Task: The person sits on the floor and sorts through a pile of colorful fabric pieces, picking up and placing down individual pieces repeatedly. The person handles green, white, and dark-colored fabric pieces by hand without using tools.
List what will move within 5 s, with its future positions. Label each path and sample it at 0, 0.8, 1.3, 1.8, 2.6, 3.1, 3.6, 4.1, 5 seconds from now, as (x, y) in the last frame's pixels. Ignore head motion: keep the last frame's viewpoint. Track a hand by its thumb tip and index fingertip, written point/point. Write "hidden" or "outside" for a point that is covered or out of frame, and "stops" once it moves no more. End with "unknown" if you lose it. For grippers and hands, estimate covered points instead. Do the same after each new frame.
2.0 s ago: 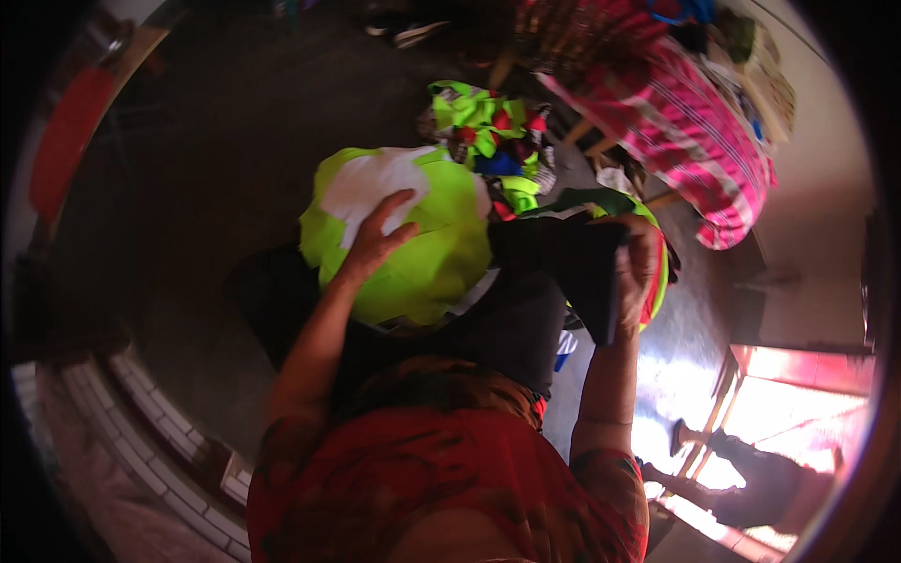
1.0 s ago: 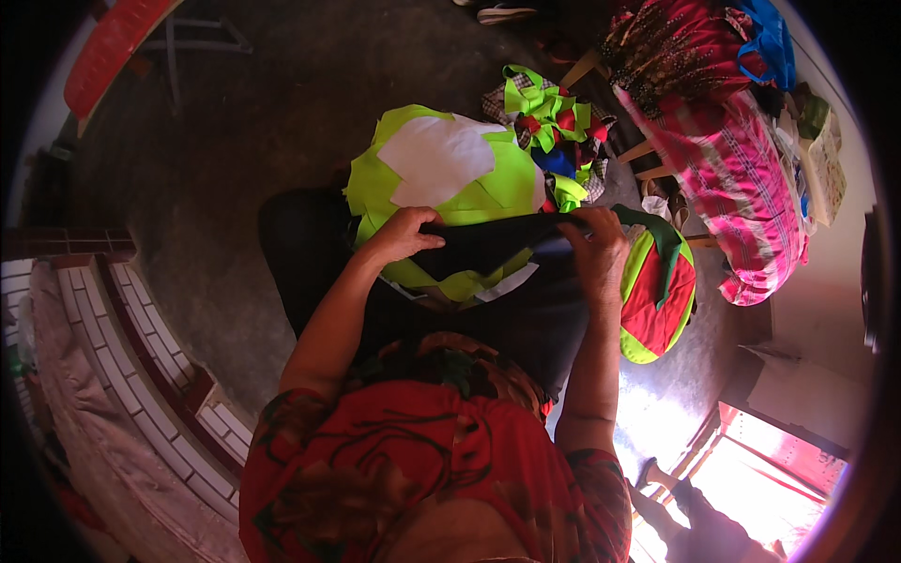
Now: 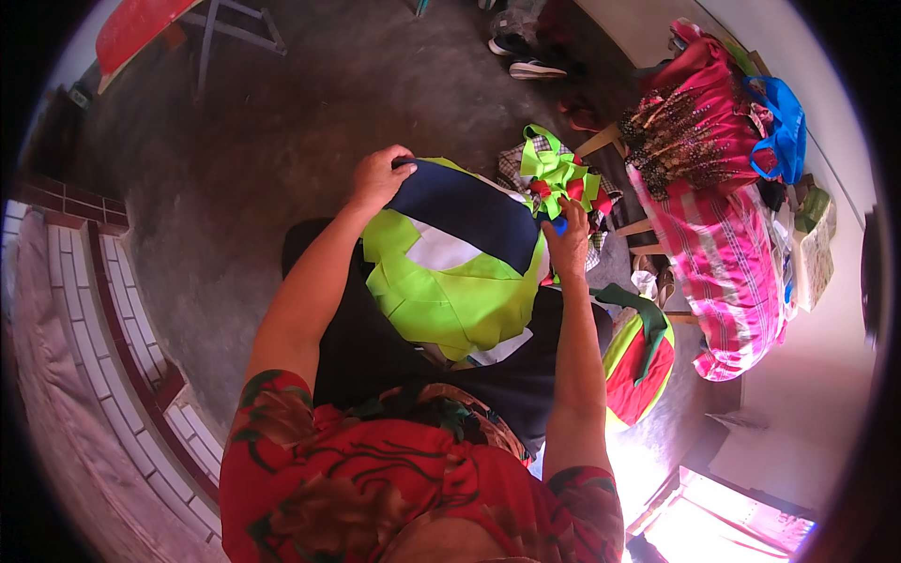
dark green fabric strip: (642, 310) (642, 310) (648, 315) (638, 304) (461, 265) (458, 258) (451, 265) (445, 262) (443, 263)
left hand: (412, 168)/(407, 159) (417, 225)/(426, 199) (411, 219)/(414, 191) (414, 240)/(419, 222) (419, 222)/(430, 229) (409, 235)/(408, 227) (397, 224)/(394, 221) (382, 220)/(384, 216) (370, 227)/(379, 225)
right hand: (545, 226)/(558, 204) (479, 261)/(499, 223) (640, 326)/(669, 325) (646, 323)/(657, 317) (500, 280)/(496, 267) (515, 274)/(510, 272) (516, 275)/(512, 275) (506, 295)/(521, 274) (509, 279)/(517, 268)

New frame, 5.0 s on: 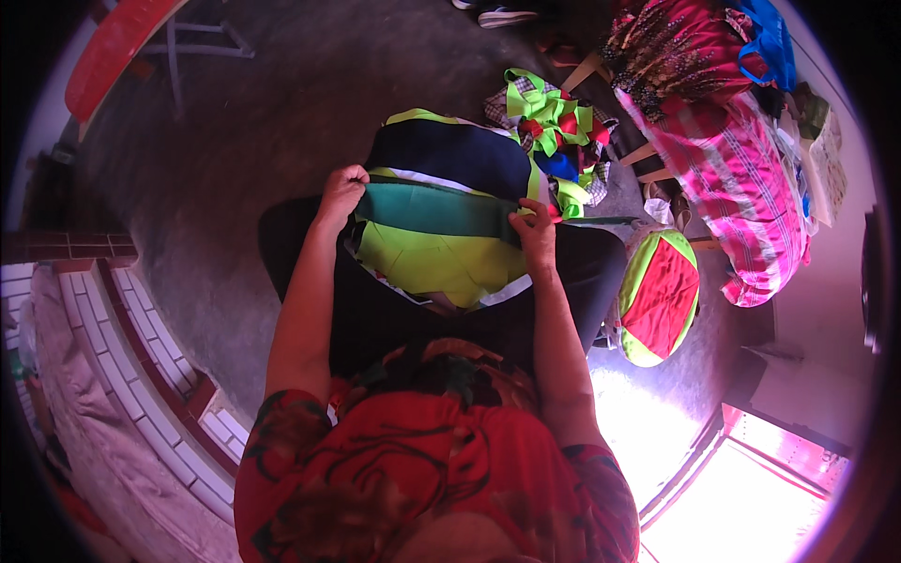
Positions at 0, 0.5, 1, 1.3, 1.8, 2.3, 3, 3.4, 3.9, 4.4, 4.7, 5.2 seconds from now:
dark green fabric strip: (436, 210) (433, 208) (444, 200) (450, 201) (449, 198) (460, 198) stops
checkered cloth bag: (549, 142) (549, 142) (549, 142) (549, 142) (549, 142) (549, 142) (549, 142) (549, 142) (549, 142) (544, 137) (541, 135) (528, 133)
left hand: (359, 190)/(366, 186) (357, 187)/(366, 179) (360, 177)/(368, 173) (376, 180)/(370, 177) (358, 170)/(354, 151) (408, 195)/(406, 160) (439, 214)/(444, 178) (446, 221)/(446, 185) (447, 223)/(447, 191) (442, 231)/(443, 202) stops
right hand: (509, 216)/(517, 204) (504, 212)/(512, 207) (525, 205)/(531, 203) (528, 204)/(538, 197) (524, 200)/(539, 191) (449, 225)/(465, 195) (499, 205)/(498, 183) (561, 160)/(567, 156) (536, 176)/(541, 177) (501, 167)/(533, 149) (497, 173)/(527, 145) (483, 171)/(500, 142)

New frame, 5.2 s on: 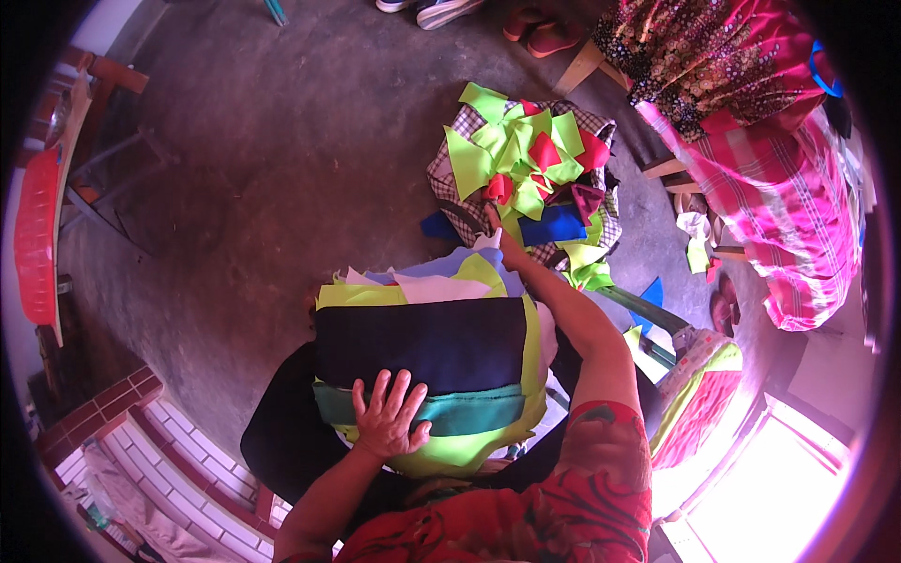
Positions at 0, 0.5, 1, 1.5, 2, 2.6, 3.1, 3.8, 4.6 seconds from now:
bunch of neon green and red fabric scraps: (524, 158) (524, 158) (524, 158) (520, 152) (510, 149) (540, 164) (527, 151) (541, 168) (553, 174)
left hand: (427, 421)/(422, 385) (426, 429)/(416, 396) (426, 444)/(418, 414) (427, 445)/(420, 415) (430, 448)/(425, 416) (428, 442)/(423, 412) (427, 449)/(420, 419) stops
right hand: (474, 250)/(488, 204) (540, 191)/(571, 164) (508, 173)/(544, 142) (555, 177)/(558, 167) (479, 180)/(494, 144) (557, 197)/(555, 175) (525, 178)/(496, 145) (542, 188)/(557, 148) (559, 179)/(579, 172)

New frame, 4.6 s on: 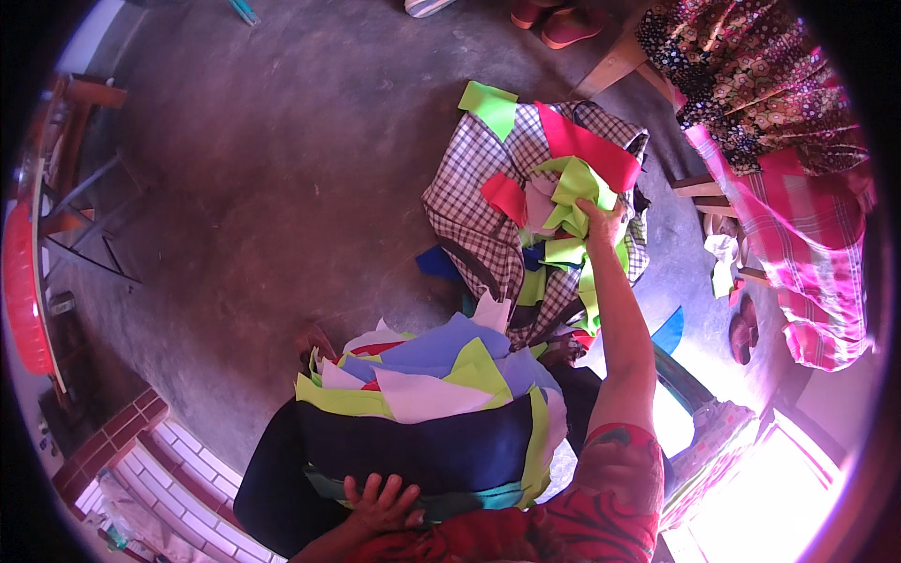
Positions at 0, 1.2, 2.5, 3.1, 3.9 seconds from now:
bunch of neon green and red fabric scraps: (574, 197) (571, 242) (531, 235) (487, 229) (821, 340)
left hand: (422, 513)/(413, 486) (422, 501)/(416, 474) (426, 506)/(419, 478) (425, 504)/(419, 478) (425, 480)/(417, 452)
right hand: (579, 198)/(602, 189) (570, 270)/(599, 263) (533, 240)/(544, 194) (486, 231)/(490, 196) unknown

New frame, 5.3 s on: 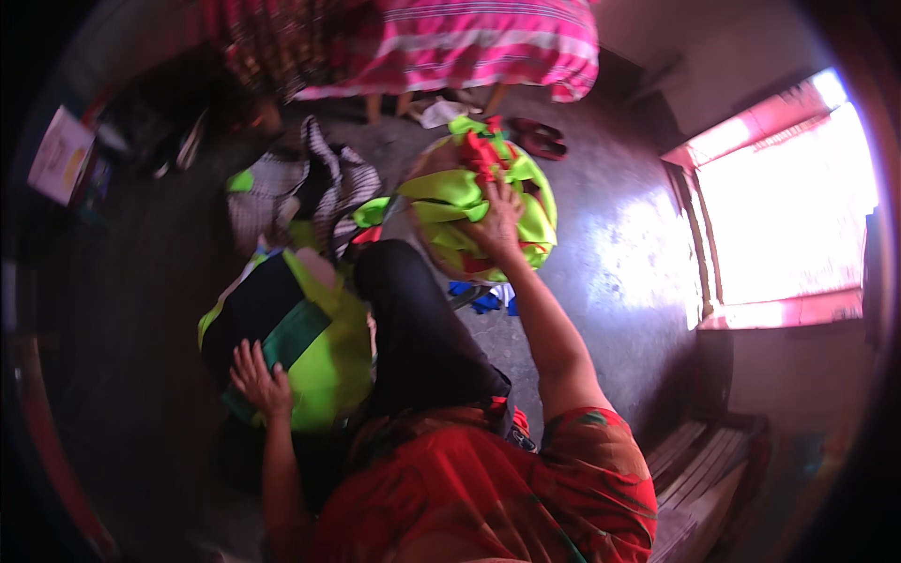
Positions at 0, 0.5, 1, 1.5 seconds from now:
right hand: (454, 223)/(482, 175) (463, 217)/(487, 171) (462, 214)/(489, 169) (481, 231)/(492, 164)

